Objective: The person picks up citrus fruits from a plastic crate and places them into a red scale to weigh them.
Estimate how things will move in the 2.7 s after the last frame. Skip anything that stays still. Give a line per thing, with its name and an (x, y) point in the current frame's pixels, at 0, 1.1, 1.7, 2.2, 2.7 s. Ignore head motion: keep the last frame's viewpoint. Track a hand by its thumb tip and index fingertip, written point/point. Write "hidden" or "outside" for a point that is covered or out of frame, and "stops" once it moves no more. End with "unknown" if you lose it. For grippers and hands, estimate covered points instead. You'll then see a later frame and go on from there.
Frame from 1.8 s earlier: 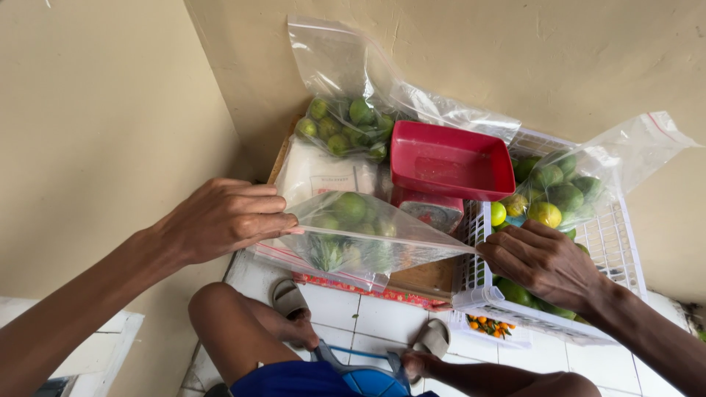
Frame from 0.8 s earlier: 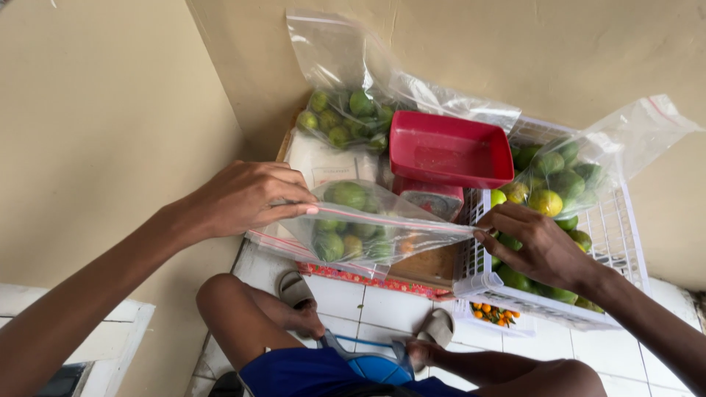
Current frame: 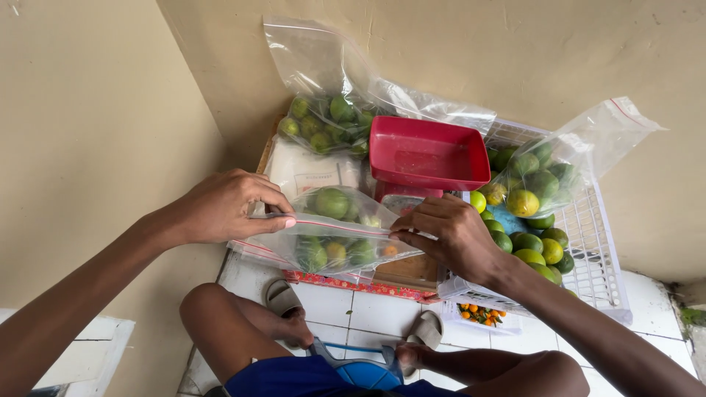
left hand: (283, 220)/(285, 227) (322, 226)/(323, 235) (326, 228)/(326, 233) (324, 237)/(325, 236) (333, 222)/(332, 227)
right hand: (398, 230)/(394, 231) (377, 228)/(383, 233) (377, 225)/(384, 223) (362, 229)/(369, 233) (361, 233)/(368, 211)

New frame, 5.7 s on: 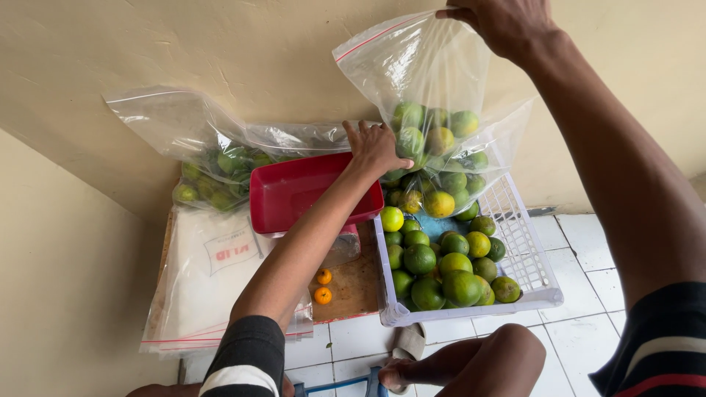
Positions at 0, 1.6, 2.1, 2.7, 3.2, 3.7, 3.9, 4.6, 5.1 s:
clear zip bag of citrus fruits: (428, 105) (407, 119) (407, 116) (400, 133) stops
yellow-green citrus fruit: (462, 288) (462, 288) (462, 288) (462, 288) (462, 288) (462, 288) (462, 288) (511, 254) (508, 264)
left hand: (417, 166)/(383, 136) (373, 109)/(342, 118) (366, 114)/(343, 124) (327, 126)/(321, 117) (298, 168)/(296, 154) (190, 324)/(196, 310) (301, 349)/(308, 334) (432, 262)/(431, 233) (437, 254)/(428, 230)

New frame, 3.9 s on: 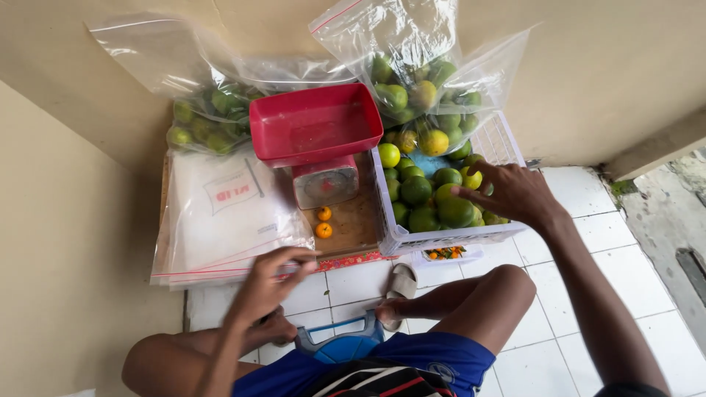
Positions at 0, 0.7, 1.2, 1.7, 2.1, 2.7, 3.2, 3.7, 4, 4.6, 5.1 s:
yellow-green citrus fruit: (455, 210) (505, 183) (500, 199) (477, 172) (484, 153) stops
left hand: (313, 267)/(318, 256) (429, 199)/(428, 173) (434, 189)/(426, 168) (442, 156)/(440, 142) (450, 169)/(453, 151) (440, 167)/(439, 140) (435, 201)/(425, 199) (455, 178)/(443, 169) (454, 160)/(448, 166) (451, 158)/(450, 172) (450, 185)/(444, 153)
right hand: (455, 195)/(471, 177) (486, 191)/(500, 175) (485, 214)/(491, 187) (481, 165)/(478, 159) (470, 156)/(496, 144) (479, 155)/(491, 140) (449, 217)/(481, 227) (491, 162)/(489, 162) (504, 161)/(480, 188) (517, 166)/(485, 195) (471, 182)/(509, 172)

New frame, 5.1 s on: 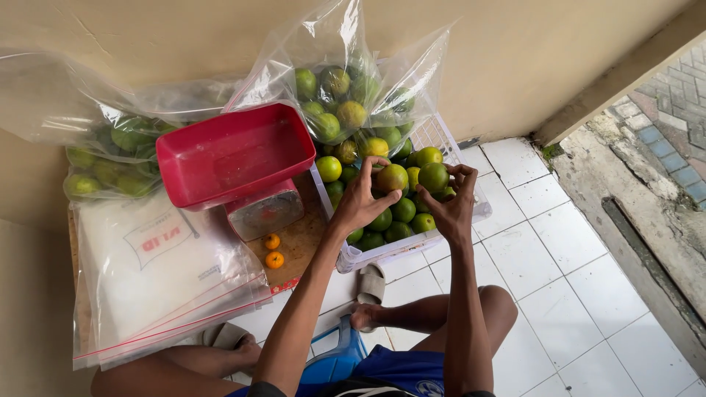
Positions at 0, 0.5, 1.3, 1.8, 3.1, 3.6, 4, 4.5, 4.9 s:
brownish yellow-green citrus fruit: (390, 180) (389, 178) (389, 188) (384, 174) (381, 184) (379, 181) (382, 181) (385, 191) (394, 211)
light green citrus fruit: (434, 176) (430, 180) (437, 174) (427, 179) (419, 174) (426, 177) (426, 173) (424, 170) (430, 174)
left hand: (397, 193)/(386, 161) (400, 190)/(387, 165) (397, 206)/(387, 167) (392, 174)/(386, 178) (394, 201)/(378, 168) (374, 171)/(378, 178) (390, 194)/(382, 161) (398, 213)/(389, 177) (405, 228)/(400, 196)
right hand: (418, 186)/(452, 170) (418, 187)/(444, 169) (426, 180)/(450, 162) (417, 190)/(444, 171) (408, 185)/(431, 166) (441, 168)/(434, 184) (414, 176)/(440, 163) (421, 172)/(434, 159) (440, 168)/(437, 168)

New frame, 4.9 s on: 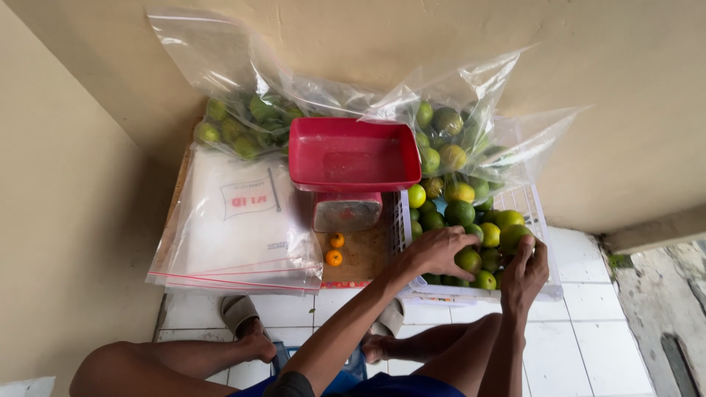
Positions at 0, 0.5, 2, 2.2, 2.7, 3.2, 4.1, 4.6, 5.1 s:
light green citrus fruit: (516, 239) (524, 240) (497, 247) (507, 250) (489, 239) (414, 177) (318, 145) (316, 149) (324, 149)
left hand: (475, 281)/(478, 248) (473, 270)/(489, 236) (471, 246)/(488, 216) (465, 228)/(478, 208) (478, 227)/(487, 215) (289, 121)/(293, 101) (236, 141)/(236, 122) (234, 137)/(238, 119) (328, 174)/(333, 153)
right hand: (532, 237)/(524, 236) (520, 235)/(540, 241) (514, 238)/(499, 254) (523, 243)/(510, 228) (492, 238)/(499, 233) (408, 204)/(429, 148) (313, 156)/(325, 135) (318, 159)/(325, 134) (385, 159)/(387, 136)

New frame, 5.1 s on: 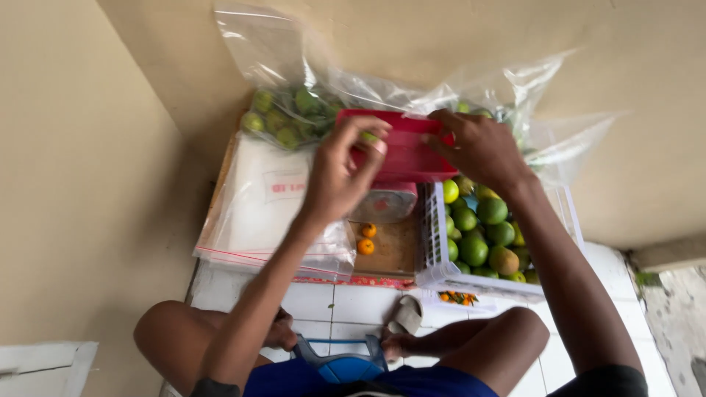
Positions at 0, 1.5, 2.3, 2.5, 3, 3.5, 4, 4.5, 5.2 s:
dark green citrus fruit: (501, 233) (518, 231) (534, 223) (529, 226) (533, 234) (540, 234) (539, 225) (541, 236) (554, 234)
left hand: (384, 147)/(391, 127) (453, 223)/(463, 208) (510, 218)/(504, 187) (506, 225)/(501, 193) (499, 209)/(495, 189) (503, 221)/(496, 188) (506, 215)/(492, 189) (496, 223)/(486, 192) (507, 225)/(491, 202)
right hand: (428, 143)/(430, 123) (496, 237)/(513, 226) (508, 235)/(538, 216) (502, 236)/(540, 219) (544, 229)/(530, 233) (523, 227)/(547, 229) (514, 232)/(545, 220) (557, 234)/(535, 233) (528, 237)/(567, 244)

